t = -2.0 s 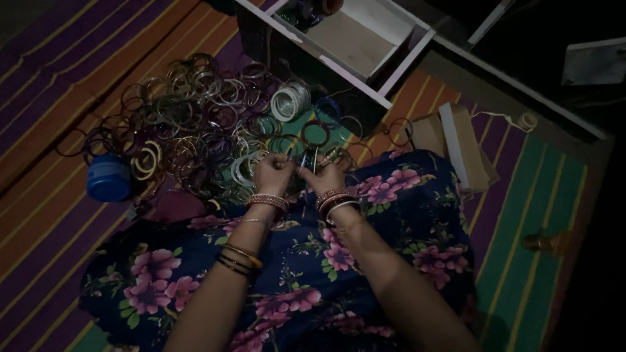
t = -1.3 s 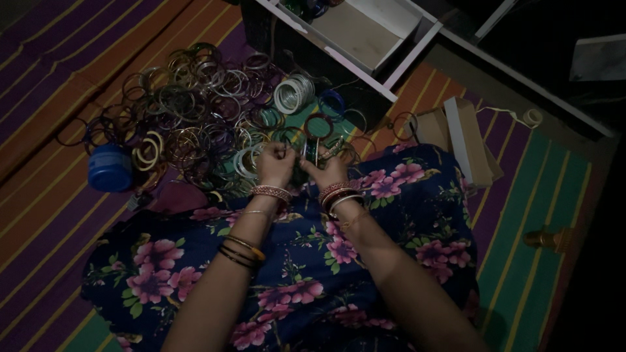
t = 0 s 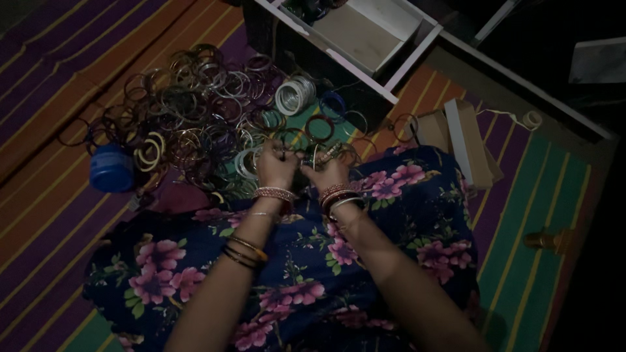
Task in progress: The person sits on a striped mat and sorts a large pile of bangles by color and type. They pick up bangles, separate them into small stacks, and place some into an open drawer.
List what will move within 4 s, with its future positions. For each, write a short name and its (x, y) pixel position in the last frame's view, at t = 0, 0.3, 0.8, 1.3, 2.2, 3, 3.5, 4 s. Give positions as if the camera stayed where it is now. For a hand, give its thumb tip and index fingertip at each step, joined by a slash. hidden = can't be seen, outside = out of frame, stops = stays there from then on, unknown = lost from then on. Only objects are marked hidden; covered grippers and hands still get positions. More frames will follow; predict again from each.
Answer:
left hand: (292, 154)/(284, 145) (299, 154)/(289, 146) (293, 155)/(282, 145) (292, 152)/(283, 144) (295, 151)/(283, 139) (293, 147)/(278, 138) (294, 149)/(276, 142) (296, 150)/(259, 135)
right hand: (302, 169)/(310, 163) (302, 169)/(308, 161) (302, 164)/(308, 161) (304, 164)/(309, 161) (302, 165)/(305, 158) (304, 165)/(305, 158) (302, 163)/(315, 156) (308, 165)/(320, 151)

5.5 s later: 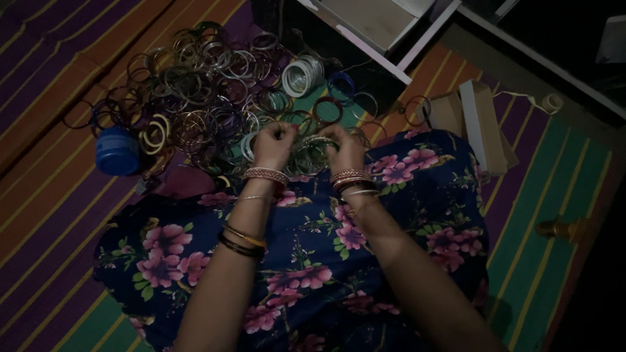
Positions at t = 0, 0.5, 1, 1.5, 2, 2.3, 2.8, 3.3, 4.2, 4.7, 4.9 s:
pair of gold-studded red bangles: (322, 143) hidden hidden hidden hidden hidden hidden hidden (323, 130) (314, 137) (326, 127)
dark blue bangles: (278, 134) (279, 136) (282, 139) (285, 140) (279, 131) (288, 138) (257, 126) (262, 128) (272, 131) (287, 137) (279, 133)
left hand: (295, 127)/(292, 132) (296, 131)/(293, 135) (298, 134)/(293, 137) (303, 137)/(298, 139) (295, 128)/(291, 130) (307, 135)/(304, 137) (273, 115)/(275, 122) (260, 112)/(265, 116) (288, 125)/(288, 130) (306, 132)/(304, 134) (297, 124)/(296, 127)
right hand: (327, 149)/(323, 134) (321, 153)/(325, 141) (328, 147)/(322, 132) (326, 142)/(319, 119) (327, 137)/(315, 116) (326, 135)/(319, 115) (352, 133)/(362, 112) (306, 179)/(313, 146) (318, 142)/(319, 137) (309, 149)/(309, 142) (322, 136)/(323, 133)

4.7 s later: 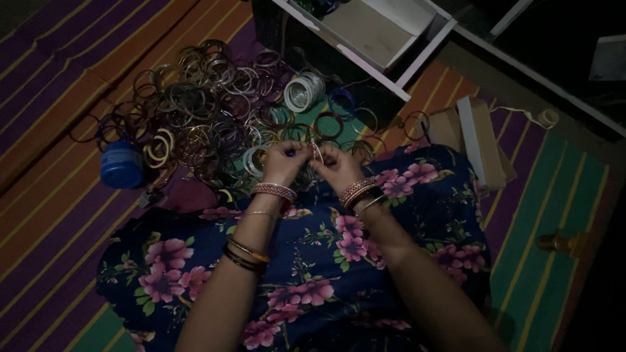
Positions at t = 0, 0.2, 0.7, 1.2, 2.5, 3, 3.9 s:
pair of gold-studded red bangles: (317, 152) (330, 142) hidden hidden (304, 123) (306, 121) outside
dark blue bangles: (291, 152) (283, 147) hidden hidden (222, 100) (228, 104) (239, 107)
left hand: (309, 147)/(308, 148) (300, 139)/(299, 141) (207, 87)/(211, 94) (195, 79)/(199, 84) (239, 90)/(240, 95) (243, 95)/(246, 97) (253, 97)/(256, 98)
right hand: (312, 164)/(312, 156) (325, 150)/(326, 147) (307, 185)/(314, 167) (260, 181)/(257, 146) (301, 128)/(303, 120) (304, 126)/(304, 125) outside

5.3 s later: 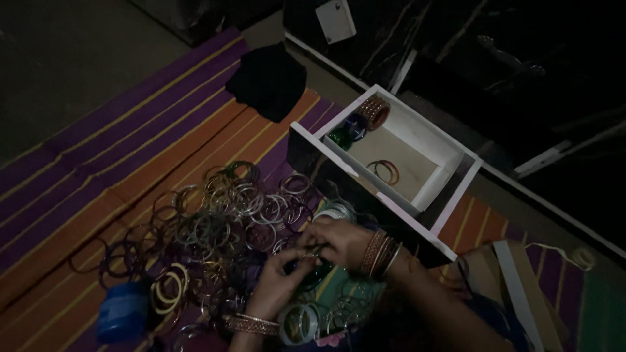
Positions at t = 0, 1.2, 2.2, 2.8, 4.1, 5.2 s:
pair of gold-studded red bangles: (383, 172) hidden hidden (375, 170) (381, 115) (382, 125)
dark blue bangles: (291, 265) (281, 262) (284, 259) (282, 263) (288, 258) (175, 262)
left hand: (310, 263)/(314, 260) (298, 255)/(301, 250) (301, 255)/(304, 249) (301, 256)/(303, 249) (304, 260)/(307, 246) (184, 248)/(178, 243)
right hand: (325, 254)/(305, 242) (367, 120)/(358, 132) (361, 140)/(364, 136) (380, 176)/(381, 178) (389, 93)/(376, 102) (229, 243)/(205, 228)

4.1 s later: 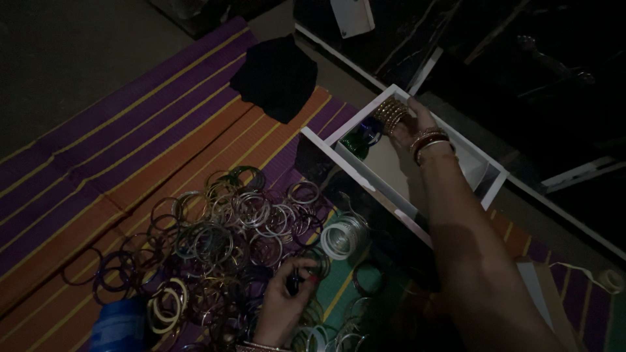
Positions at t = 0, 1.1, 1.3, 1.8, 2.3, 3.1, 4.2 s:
dark blue bangles: (293, 282) (166, 296) (168, 293) (179, 292) hidden hidden hidden
bunch of glittery gold bangles: (208, 243) (205, 246) (205, 246) (235, 256) (301, 282) (294, 281) (348, 320)
left hand: (311, 284)/(315, 268) (177, 280)/(170, 273) (180, 278)/(176, 273) (193, 271)/(187, 266) (295, 288)/(291, 259) (303, 289)/(298, 279) (365, 348)/(354, 331)
right hand: (410, 96)/(394, 106) (228, 264)/(201, 246) (213, 261)/(196, 249) (250, 272)/(248, 247) (319, 291)/(309, 271) (377, 325)/(374, 304) (409, 337)/(413, 315)

